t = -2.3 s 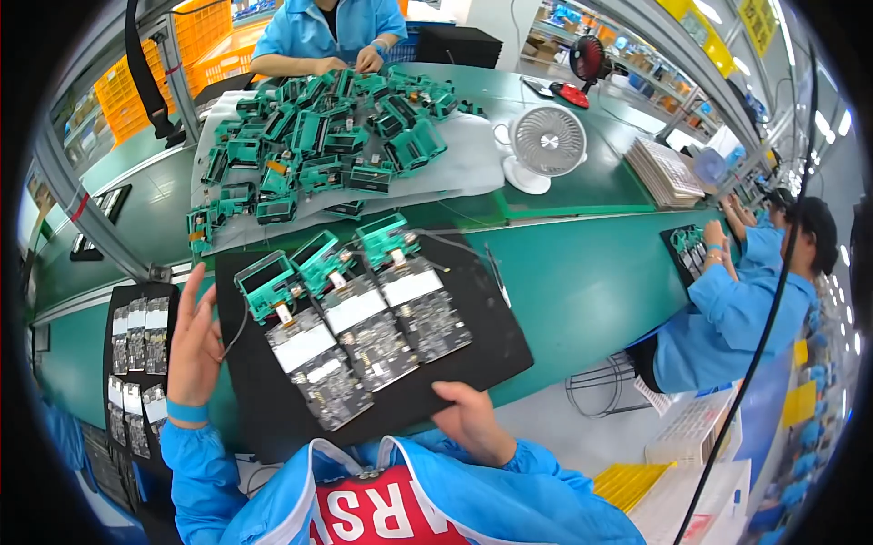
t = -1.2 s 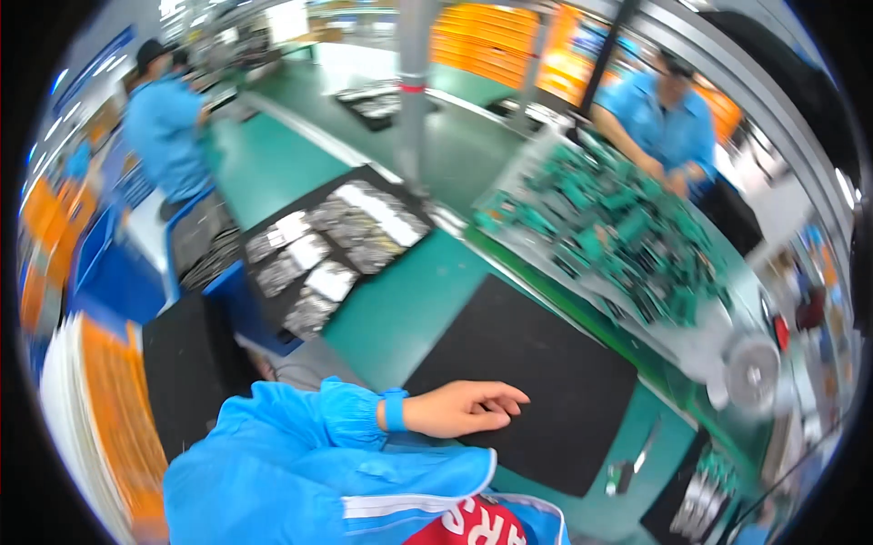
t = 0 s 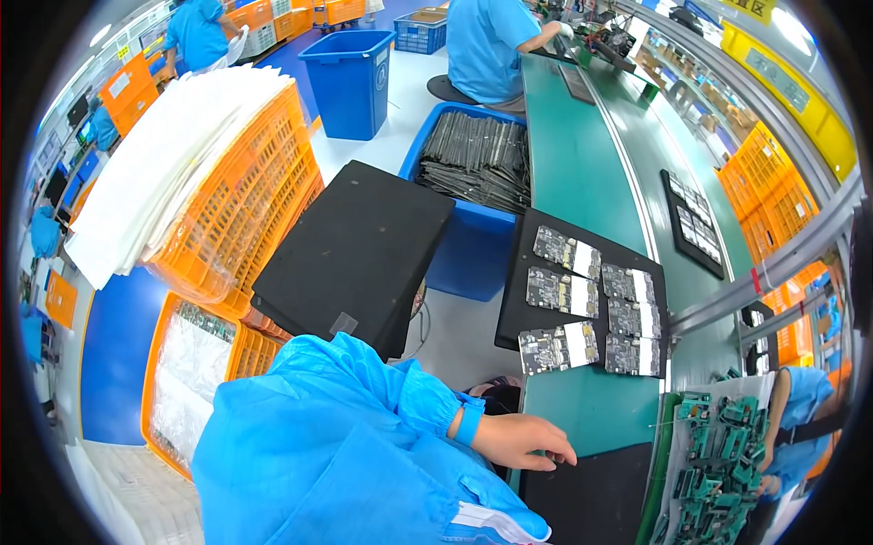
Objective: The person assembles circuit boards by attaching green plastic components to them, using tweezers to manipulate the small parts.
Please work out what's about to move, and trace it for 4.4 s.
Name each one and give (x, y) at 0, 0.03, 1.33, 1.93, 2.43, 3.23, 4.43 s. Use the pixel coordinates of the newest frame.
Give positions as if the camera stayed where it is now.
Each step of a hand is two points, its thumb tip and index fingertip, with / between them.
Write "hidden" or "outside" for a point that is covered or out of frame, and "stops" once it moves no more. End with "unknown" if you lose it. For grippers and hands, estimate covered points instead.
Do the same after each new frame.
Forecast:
circuit board with white label: (559, 347) (559, 347) (563, 345) (564, 341) (594, 415) (589, 514) (585, 501)
circuit board with white label: (634, 320) (634, 320) (634, 320) (623, 316) (659, 461) hidden hidden
circuit board with white label: (633, 356) (633, 356) (615, 356) (620, 357) (637, 506) hidden outside
left hand: (549, 469)/(571, 462) (549, 468)/(571, 462) (541, 377)/(571, 348) (547, 366)/(576, 342) (573, 432)/(605, 412) (549, 532)/(589, 518) unknown
right hand: outside/(615, 540) outside/(617, 535) (644, 330)/(657, 329) (645, 338)/(652, 346) (681, 481)/(681, 483) outside/(613, 542) outside

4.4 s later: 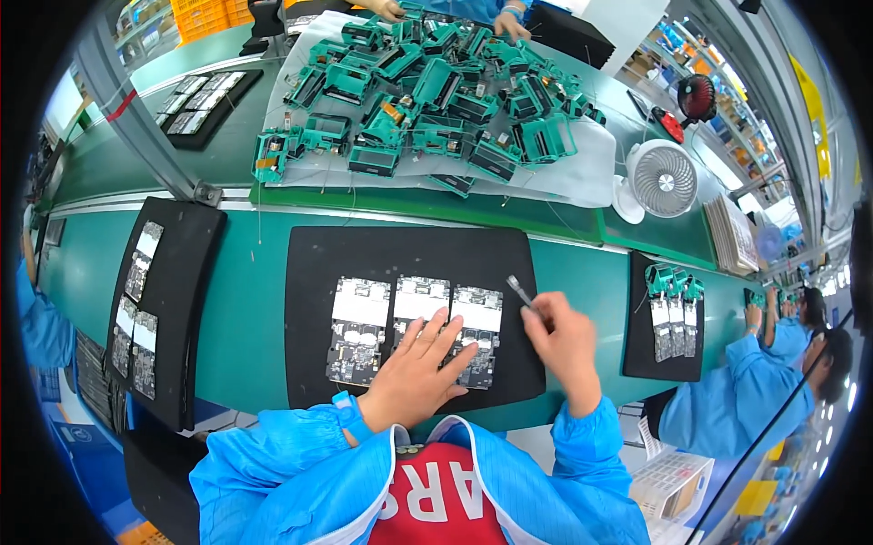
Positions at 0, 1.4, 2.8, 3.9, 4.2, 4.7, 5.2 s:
black foam tray with six circuit boards: (202, 106) (202, 106) (202, 106) (231, 100) (223, 105) (238, 98) (240, 61)
metal tweezers: (524, 296) (468, 314) (366, 305) (572, 278) (573, 277) (579, 281) (579, 287)
right hand: (525, 313)/(536, 310) (460, 315)/(469, 310) (372, 314)/(373, 297) (574, 282)/(580, 278) (569, 276)/(578, 270) (577, 283)/(583, 276) (579, 289)/(584, 278)

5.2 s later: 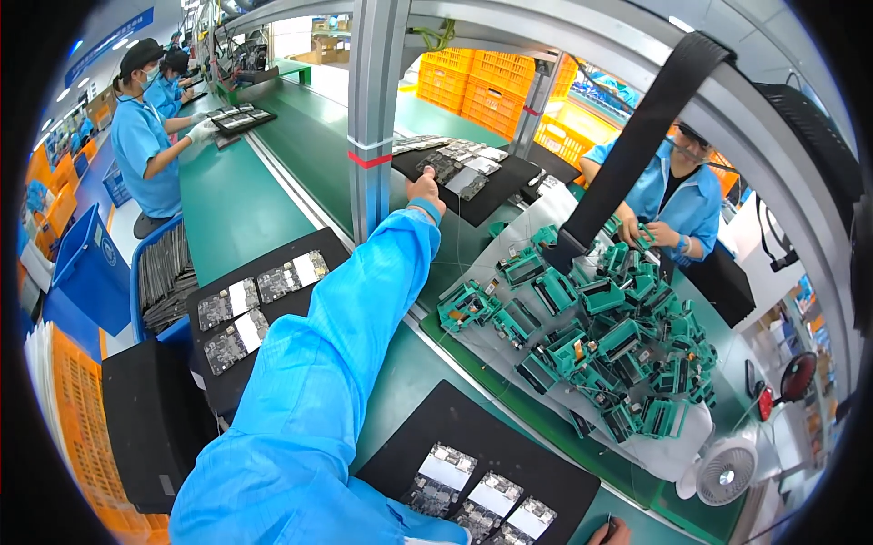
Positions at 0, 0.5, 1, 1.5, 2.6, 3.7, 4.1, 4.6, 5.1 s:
black foam tray with six circuit boards: (464, 174) (538, 222) (492, 424) (252, 341) (262, 319) stops
metal tweezers: (607, 527) (605, 519) (598, 513) (599, 511) (593, 524) (592, 534) stops
green plastic housing: hidden hidden hidden hidden hidden (536, 372) (460, 361) (452, 400) (484, 417)
green plastic housing: hidden hidden hidden hidden hidden (623, 426) (524, 448) (518, 454) (518, 454)
green plastic housing: hidden hidden hidden hidden hidden hidden (523, 390) (513, 381) (577, 475)
left hand: (428, 161)/(414, 164) (494, 206)/(504, 200) (480, 466)/(493, 425) (286, 377)/(280, 347) (441, 527)/(469, 514) (542, 392)/(519, 372) (461, 380)/(441, 359) (438, 412)/(433, 393) (497, 431)/(511, 406)
right hand: (606, 528)/(615, 521) (602, 518)/(612, 513) (599, 513)/(606, 509) (599, 511)/(605, 508) (589, 529)/(601, 521) (605, 440)/(620, 440) (516, 430)/(534, 434) (524, 393)/(531, 374) (598, 462)/(586, 448)

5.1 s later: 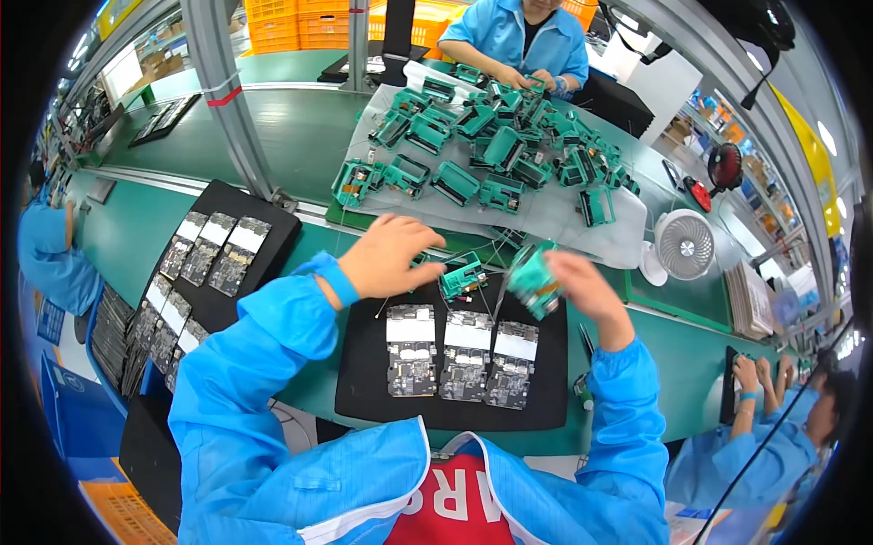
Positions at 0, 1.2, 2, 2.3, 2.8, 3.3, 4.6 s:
small black and green tool: (582, 390) (588, 385) (568, 345) (565, 329) (550, 330) (563, 346) (547, 344)
green plastic housing: (417, 262) (390, 260) stops
green plastic housing: (533, 282) (522, 294) (560, 282) (550, 281) (547, 287) (531, 296) (531, 303)
green plastic housing: (535, 256) (567, 275) stops
left hand: (437, 271)/(439, 245) (523, 275)/(523, 266) (553, 306)/(561, 259) (546, 306)/(547, 256) (546, 309)/(541, 261) (524, 322)/(535, 271) (514, 323)/(540, 274)
right hand: (546, 263)/(530, 259) (585, 389)/(597, 378) (551, 352)/(546, 340) (550, 335)/(543, 323) (536, 335)/(534, 322) (549, 349)/(549, 336) (535, 351)/(540, 340)

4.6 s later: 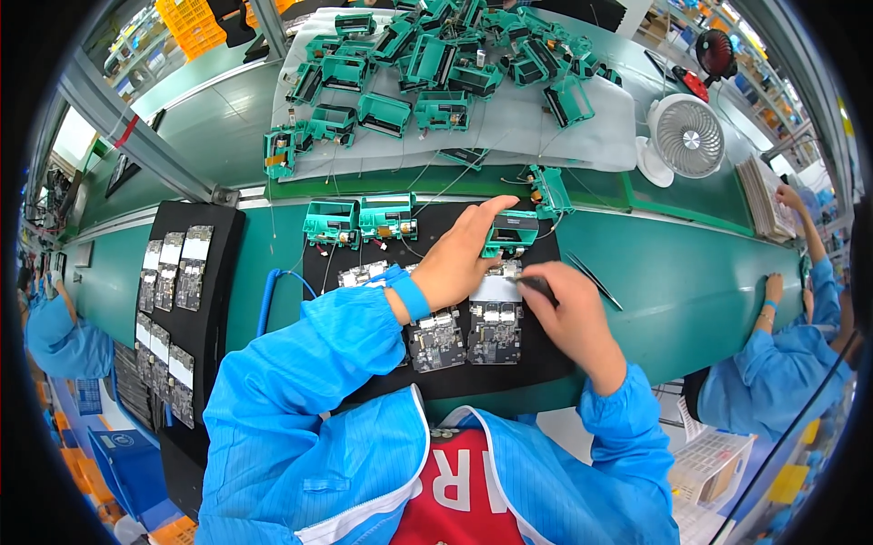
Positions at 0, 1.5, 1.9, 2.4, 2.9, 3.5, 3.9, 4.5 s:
small black and green tool: (532, 285) (463, 287) (475, 296) (449, 320) (446, 330) (448, 328) (456, 280) (428, 275)
green plastic housing: (389, 218) (409, 214) (416, 227) (421, 225) (421, 231) (432, 235) stops
green plastic housing: (510, 233) (491, 216) stops
left hand: (496, 260)/(513, 196) (405, 237)/(403, 182) (421, 252)/(417, 195) (426, 259)/(415, 198) (428, 266)/(416, 200) (429, 268)/(430, 209) (425, 261)/(426, 203) (419, 264)/(432, 206)
right hand: (523, 292)/(526, 278) (460, 296)/(460, 279) (472, 301)/(468, 287) (448, 331)/(450, 314) (450, 341)/(445, 325) (450, 339)/(445, 322) (453, 289)/(453, 275) (449, 281)/(439, 270)

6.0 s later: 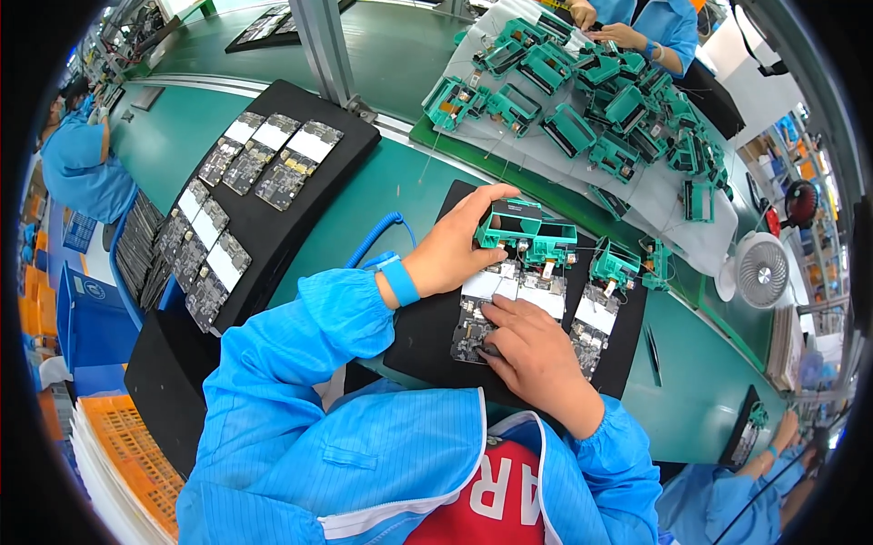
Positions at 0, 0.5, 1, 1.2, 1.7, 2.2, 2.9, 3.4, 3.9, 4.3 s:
black foam work tray: (516, 307) (516, 307) (516, 307) (516, 307) (516, 307) (516, 307) (528, 316) (523, 309) (596, 348) (667, 372)
small black and green tool: (488, 347) (488, 347) (521, 292) (501, 271) (588, 318) (649, 352) (644, 393) stops
green plastic housing: (507, 230) (506, 233) (512, 233) (513, 230) (517, 239) (504, 226) (483, 219) stops
left hand: (503, 257)/(517, 192) (498, 259)/(514, 195) (494, 255)/(519, 196) (493, 257)/(520, 198) (490, 257)/(523, 207) (489, 253)/(500, 185) (438, 196)/(420, 149) (414, 190)/(404, 130) (476, 247)/(501, 201) (417, 240)/(438, 224)
right hand: (489, 358)/(495, 342) (490, 358)/(495, 341) (517, 298)/(522, 285) (510, 279)/(512, 270) (508, 283)/(510, 278) (639, 350)/(656, 330) (600, 394)/(630, 367) (593, 412)/(606, 372) (647, 419)/(646, 385) (681, 432)/(682, 421)

